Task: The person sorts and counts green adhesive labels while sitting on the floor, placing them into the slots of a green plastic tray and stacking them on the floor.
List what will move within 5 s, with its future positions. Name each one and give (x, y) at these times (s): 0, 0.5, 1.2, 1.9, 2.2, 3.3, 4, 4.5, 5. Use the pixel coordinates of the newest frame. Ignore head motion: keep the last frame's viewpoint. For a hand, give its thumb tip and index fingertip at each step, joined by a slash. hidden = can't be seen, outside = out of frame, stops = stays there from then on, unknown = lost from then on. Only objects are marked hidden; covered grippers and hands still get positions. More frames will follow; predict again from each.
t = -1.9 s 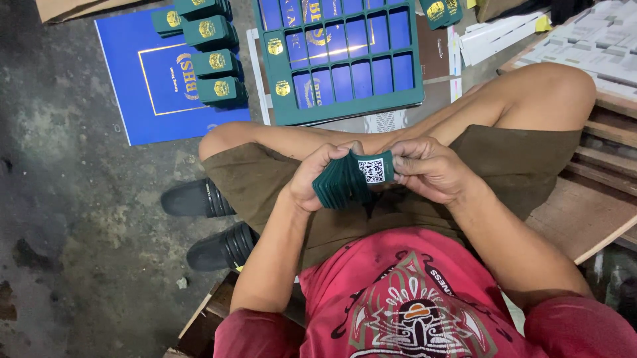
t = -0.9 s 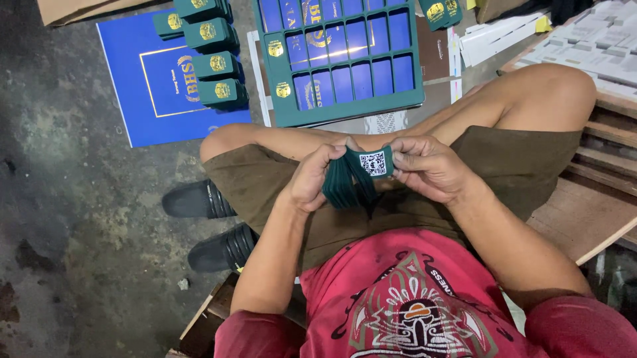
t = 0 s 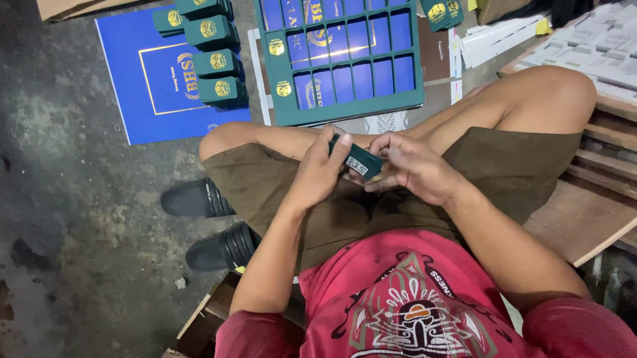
stack of green labels: (356, 159) (347, 154) (129, 42) (180, 38) (176, 41) (156, 38) stops
stack of green labels: (276, 47) (276, 47) (276, 47) (276, 47) (276, 47) (291, 67) (289, 70) (294, 68) (297, 70)
left hand: (349, 137)/(351, 146) (333, 145)/(338, 137) (107, 53)/(98, 51) (159, 38)/(151, 37) (155, 40)/(145, 42) (279, 71)/(279, 69) (272, 76)/(272, 73) (273, 60)/(281, 61) (274, 60)/(281, 62)
right hand: (387, 148)/(367, 152) (352, 173)/(361, 159) (340, 132)/(332, 91) (329, 115)/(323, 79) (330, 113)/(320, 78) (297, 73)/(296, 63) (289, 64)/(304, 62) (292, 57)/(296, 62) (294, 52)/(303, 53)

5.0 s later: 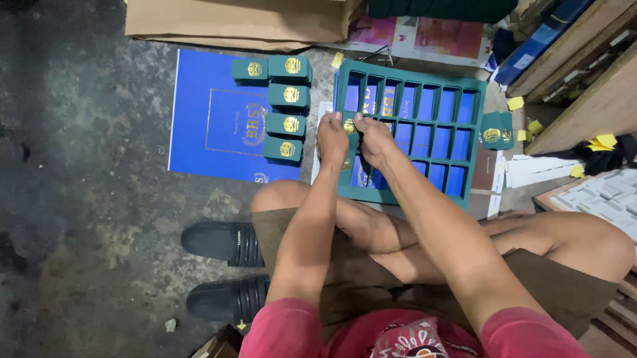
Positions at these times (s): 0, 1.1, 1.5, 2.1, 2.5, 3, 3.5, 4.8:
stack of green labels: (349, 126) (351, 124) (350, 131) (348, 130) (336, 126) (338, 136) (345, 135) (404, 197)
left hand: (334, 113)/(338, 115) (357, 134)/(343, 118) (356, 139)/(352, 128) (352, 137)/(342, 119) (340, 139)/(334, 116) (333, 145)/(330, 138) (340, 147)/(324, 139) (411, 193)/(387, 169)
right hand: (353, 111)/(357, 113) (359, 106)/(353, 117) (356, 114)/(356, 117) (356, 138)/(362, 109) (351, 137)/(340, 111) (348, 132)/(347, 131) (346, 135)/(346, 129) (399, 205)/(422, 174)

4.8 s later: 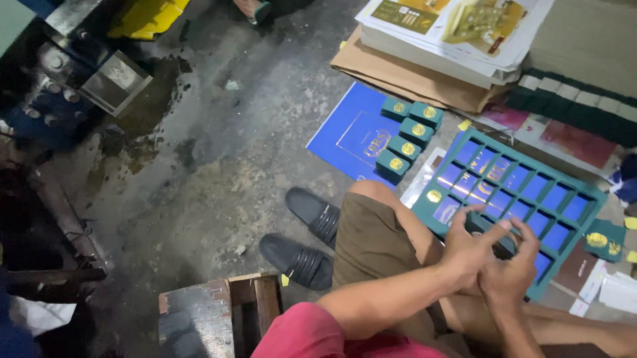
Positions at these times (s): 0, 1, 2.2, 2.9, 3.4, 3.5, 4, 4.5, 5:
stack of green labels: (491, 233) (480, 254) (481, 263) (485, 265) (473, 268) (474, 270) (473, 277) (462, 280) (462, 281)
left hand: (501, 226)/(484, 208) (481, 223)/(473, 238) (472, 227)/(480, 248) (468, 235)/(478, 234) (469, 239)/(467, 250) (472, 237)/(472, 253) (481, 248)/(483, 261) (474, 257)/(482, 270) (477, 258)/(481, 272)
right hand: (483, 239)/(516, 220) (496, 262)/(491, 248) (511, 282)/(507, 258) (493, 282)/(507, 260) (489, 281)/(493, 266) (487, 283)/(490, 270) (509, 289)/(502, 288) (508, 295)/(502, 294) (508, 302)/(507, 303)

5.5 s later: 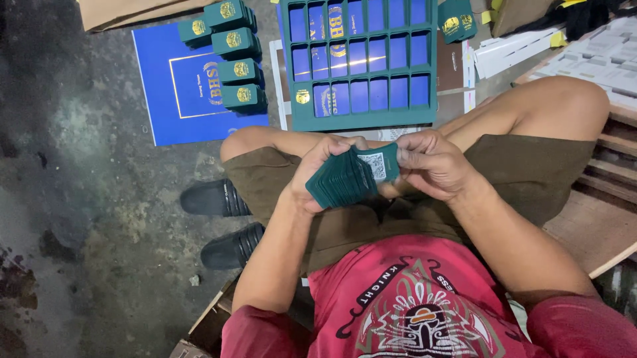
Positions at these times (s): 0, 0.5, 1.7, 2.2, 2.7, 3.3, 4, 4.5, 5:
stack of green labels: (349, 176) (348, 177) (347, 171) (348, 168) (360, 168) (367, 171) (370, 174) (370, 172) (362, 171)
left hand: (344, 147)/(353, 157) (344, 148)/(360, 155) (338, 144)/(350, 154) (340, 139)/(352, 149) (339, 140)/(354, 143) (358, 139)/(369, 146) (365, 145)/(372, 157) (368, 142)/(374, 158) (356, 141)/(369, 151)
right hand: (401, 155)/(395, 160) (401, 164)/(395, 166) (391, 154)/(386, 143) (391, 161)/(388, 154) (392, 177)/(407, 151) (413, 158)/(422, 135) (423, 155)/(425, 140) (420, 150)/(422, 138) (415, 145)/(407, 127)

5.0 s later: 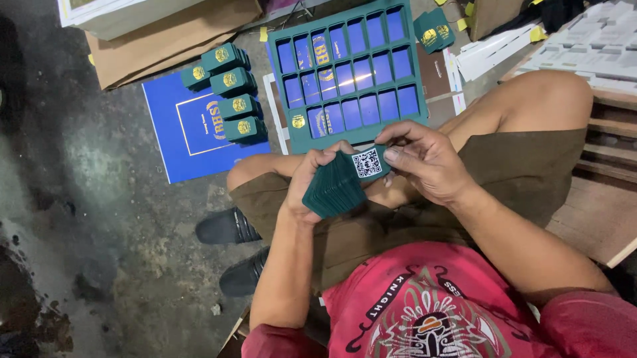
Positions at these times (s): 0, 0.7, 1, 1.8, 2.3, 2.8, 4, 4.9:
stack of green labels: (343, 182) (349, 183) (347, 186) (344, 165) (301, 155) (180, 76) (194, 79) (194, 79)
left hand: (334, 155)/(347, 163) (336, 156)/(355, 159) (337, 158)/(352, 166) (324, 157)/(323, 152) (262, 152)/(268, 146) (226, 148)/(211, 133) (241, 135)/(244, 129) (295, 137)/(290, 139)
right hand: (389, 152)/(380, 137) (376, 180)/(376, 152) (380, 168)/(379, 151) (361, 180)/(361, 166) (311, 171)/(311, 151) (185, 93)/(174, 77) (176, 45)/(169, 30) (308, 141)/(304, 128)

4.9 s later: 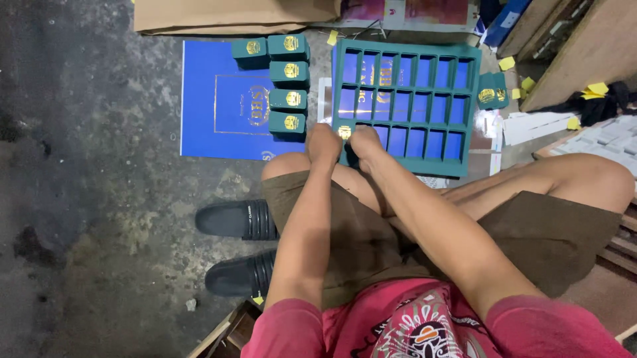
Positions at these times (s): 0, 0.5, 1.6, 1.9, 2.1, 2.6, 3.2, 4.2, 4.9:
left hand: (334, 134)/(327, 135) (334, 135)/(332, 134) (341, 118)/(341, 125) (340, 118)/(343, 126) (338, 117)/(342, 128) (341, 118)/(341, 131) (344, 113)/(343, 124) (357, 138)/(341, 116) (363, 139)/(356, 131)
right hand: (350, 141)/(347, 129) (346, 131)/(350, 125) (354, 117)/(359, 119) (352, 119)/(353, 120) (351, 120)/(351, 120) (353, 121)/(352, 122) (360, 121)/(356, 124) (354, 117)/(352, 122) (363, 108)/(362, 121)

